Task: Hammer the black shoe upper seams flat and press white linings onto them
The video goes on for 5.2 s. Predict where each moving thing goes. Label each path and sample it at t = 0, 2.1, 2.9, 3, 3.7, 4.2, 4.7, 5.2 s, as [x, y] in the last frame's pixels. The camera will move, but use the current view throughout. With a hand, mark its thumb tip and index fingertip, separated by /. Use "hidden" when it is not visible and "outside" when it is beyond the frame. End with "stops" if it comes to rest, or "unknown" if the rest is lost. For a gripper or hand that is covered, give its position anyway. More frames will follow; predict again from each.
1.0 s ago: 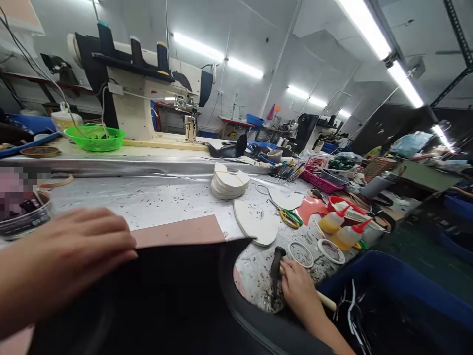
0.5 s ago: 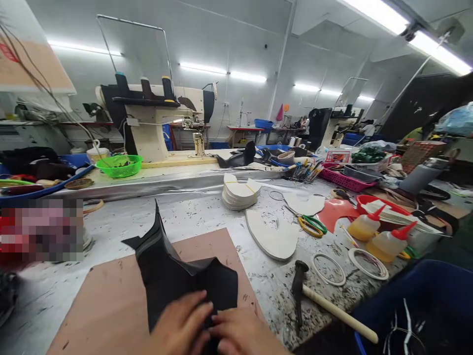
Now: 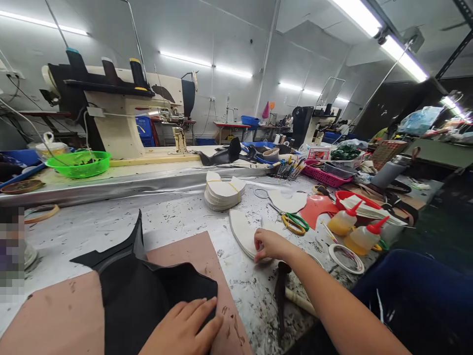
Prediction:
black shoe upper: [144, 291] [142, 300] [142, 300] [142, 300] [143, 291] stops
white U-shaped lining: [248, 233] hidden outside outside outside outside stops
right hand: [253, 254]/[257, 250] [279, 244]/[257, 238] outside outside outside outside outside outside

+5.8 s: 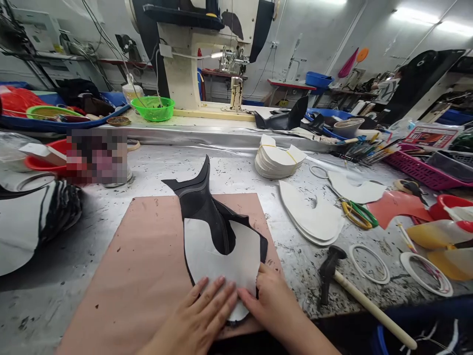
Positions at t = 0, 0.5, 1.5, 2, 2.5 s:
white U-shaped lining: [220, 268] [222, 263] [208, 248] [223, 273] [222, 270]
left hand: outside/[241, 295] [240, 309]/[237, 299] [250, 297]/[255, 248] [217, 290]/[217, 251] [214, 294]/[207, 233]
right hand: [241, 290]/[232, 277] [259, 239]/[254, 229] [242, 278]/[251, 235] [238, 245]/[234, 225] [241, 238]/[233, 229]

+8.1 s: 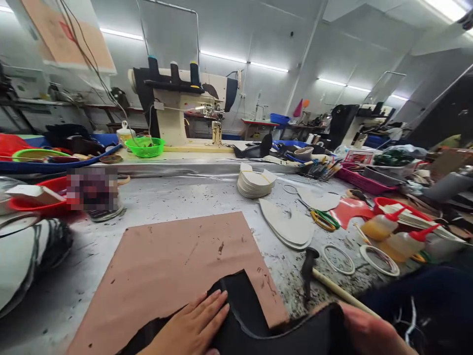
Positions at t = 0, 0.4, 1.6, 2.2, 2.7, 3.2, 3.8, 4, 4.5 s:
hammer with wooden handle: [325, 282] [316, 271] [255, 244] [250, 250] [245, 255] [241, 261] [228, 263] [218, 280] [184, 291]
black shoe upper: [248, 325] [243, 314] [243, 295] [237, 305] [234, 308] [230, 314] [213, 316] [194, 333] outside
left hand: [215, 354]/[233, 313] [221, 280]/[228, 275] [225, 271]/[234, 279] [217, 275]/[224, 283] [213, 276]/[221, 285] [208, 285]/[217, 292] [174, 303]/[193, 300] [158, 312]/[166, 312] [146, 324]/[157, 333]

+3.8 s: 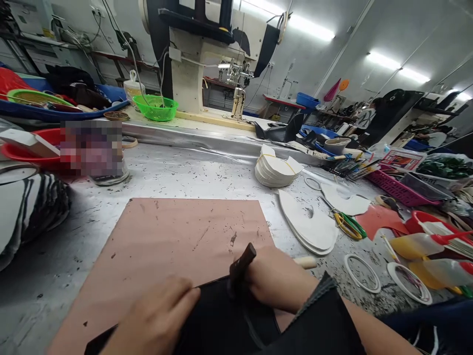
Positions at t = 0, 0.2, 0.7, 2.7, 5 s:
hammer with wooden handle: [248, 264] [239, 281] [214, 282] [201, 292] [267, 252]
black shoe upper: [225, 323] [188, 341] outside hidden outside
left hand: [179, 301]/[201, 297] [158, 302]/[167, 303] [144, 316]/[156, 326] [106, 347]/outside outside
right hand: [245, 274]/[237, 275] [235, 279]/[229, 284] [205, 292]/[193, 300] [162, 318]/[153, 328] [233, 277]/[232, 280]

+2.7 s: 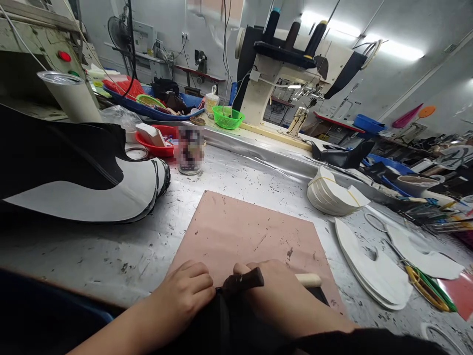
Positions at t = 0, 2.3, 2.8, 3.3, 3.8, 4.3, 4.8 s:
hammer with wooden handle: [251, 281] [315, 273] [351, 291] [403, 319] stops
black shoe upper: [233, 330] [277, 336] [322, 283] [306, 255] [310, 238] [333, 230] [333, 230]
white U-shaped lining: [373, 274] [373, 274] [373, 274] [373, 274] [373, 274] [370, 238] [351, 234]
left hand: [210, 288]/[214, 298] [219, 305]/[221, 304] [270, 200]/[267, 206] [269, 294]/[281, 267] [286, 304]/[315, 300] unknown
right hand: [246, 285]/[241, 289] [305, 278]/[299, 280] unknown

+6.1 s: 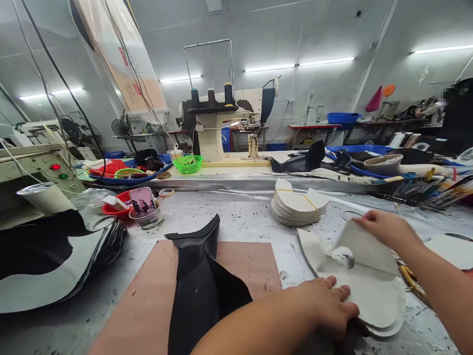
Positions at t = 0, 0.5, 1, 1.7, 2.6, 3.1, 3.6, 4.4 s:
black shoe upper: [201, 286] [201, 286] [201, 286] [201, 286] [191, 284] [192, 286] [199, 281] [205, 276]
white U-shaped lining: [362, 271] [330, 233] [215, 339] outside outside outside outside [217, 334]
left hand: [344, 336]/[353, 312] [325, 245]/[346, 256] [195, 308]/[207, 299] [186, 304]/[185, 309] [190, 287]/[177, 293] [189, 287]/[181, 293] outside outside/[254, 337]
right hand: [357, 215]/[364, 224] [371, 308]/[350, 295] outside/[218, 347] outside outside outside unknown

